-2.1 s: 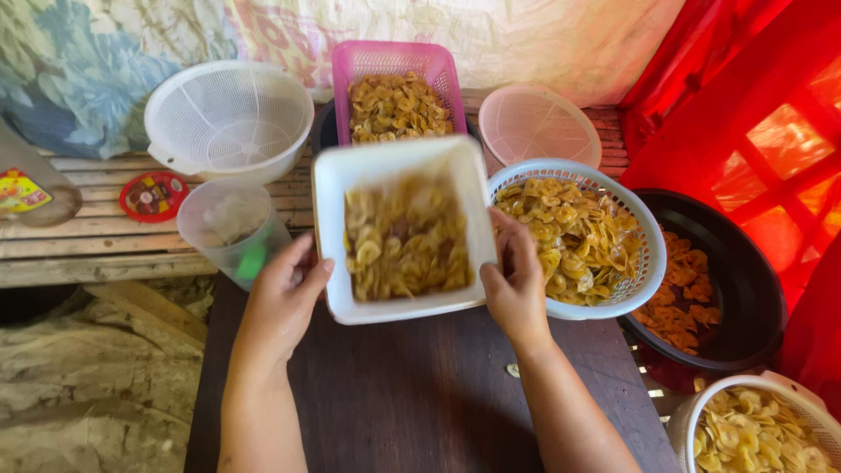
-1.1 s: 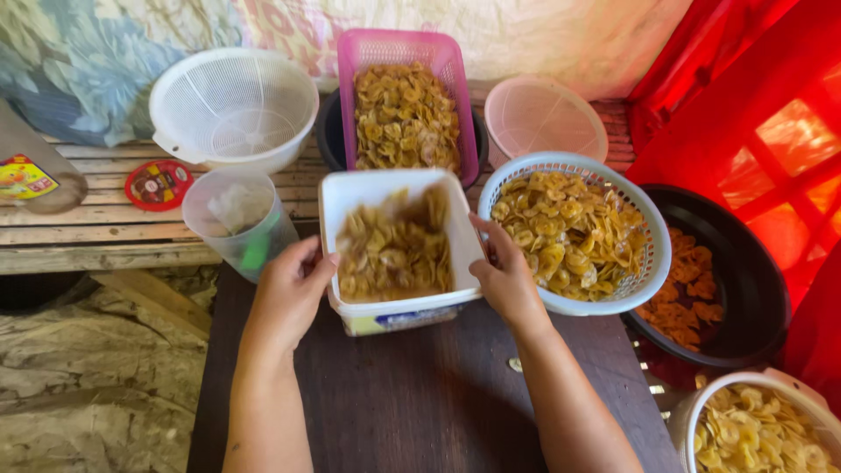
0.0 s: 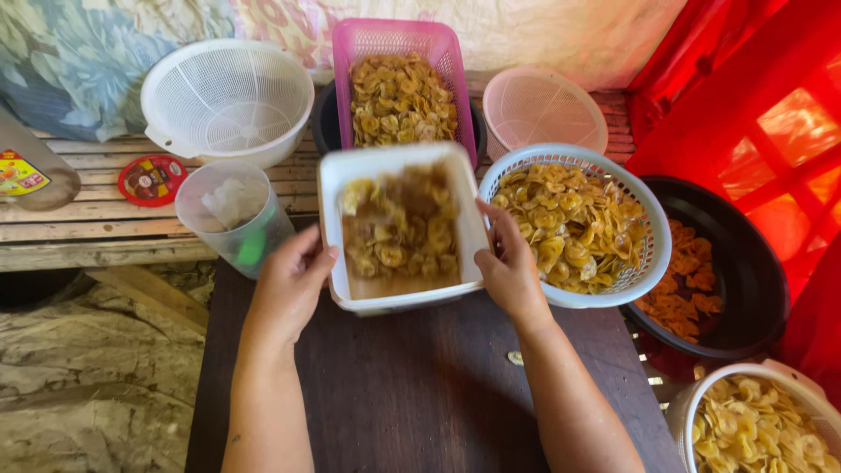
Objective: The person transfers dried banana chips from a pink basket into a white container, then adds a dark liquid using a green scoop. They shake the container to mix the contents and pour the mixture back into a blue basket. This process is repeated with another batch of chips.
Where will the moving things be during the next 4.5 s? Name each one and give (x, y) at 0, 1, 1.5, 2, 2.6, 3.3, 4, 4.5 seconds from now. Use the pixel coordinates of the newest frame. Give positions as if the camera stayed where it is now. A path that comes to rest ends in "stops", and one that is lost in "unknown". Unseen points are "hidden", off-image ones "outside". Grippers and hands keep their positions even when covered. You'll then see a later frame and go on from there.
white square plastic container of banana chips: (402, 227) (410, 209) (405, 235) (403, 236) (407, 239) (406, 207) (404, 229) (402, 240)

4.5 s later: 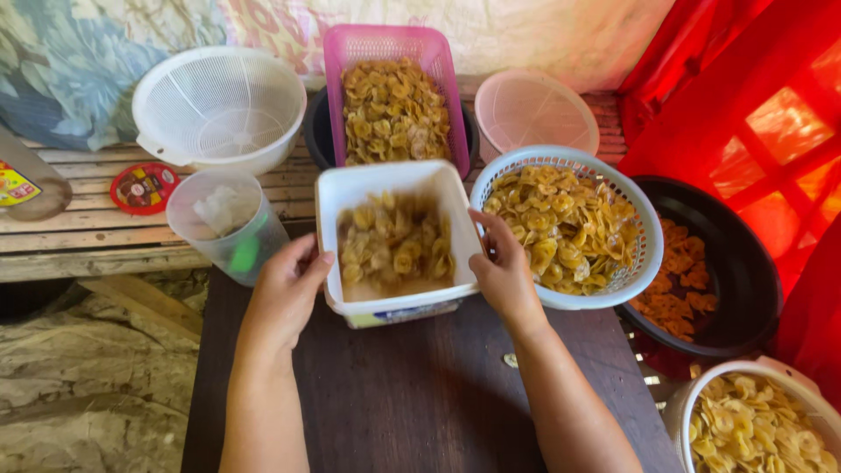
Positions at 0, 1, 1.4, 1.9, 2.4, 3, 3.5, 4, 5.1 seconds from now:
white square plastic container of banana chips: (397, 243) (401, 210) (397, 244) (400, 216) (398, 209) (394, 220) (397, 219) (396, 229) (397, 221)

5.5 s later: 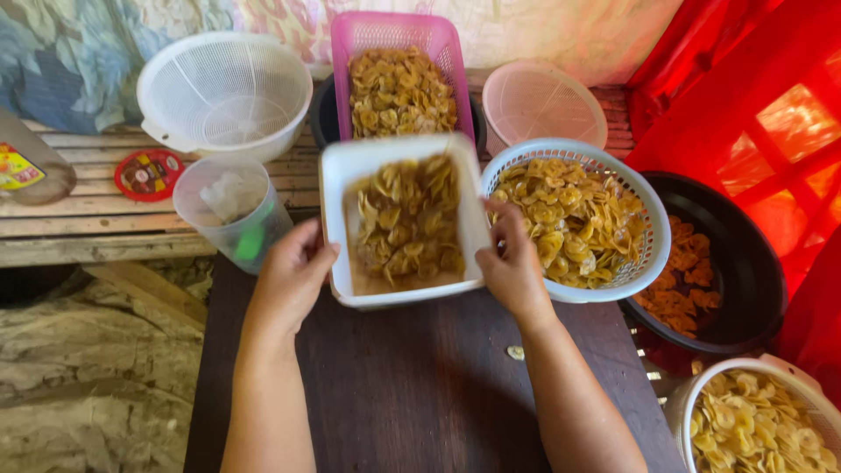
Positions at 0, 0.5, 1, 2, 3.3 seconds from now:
white square plastic container of banana chips: (405, 221) (405, 211) (404, 215) (398, 246) (400, 216)

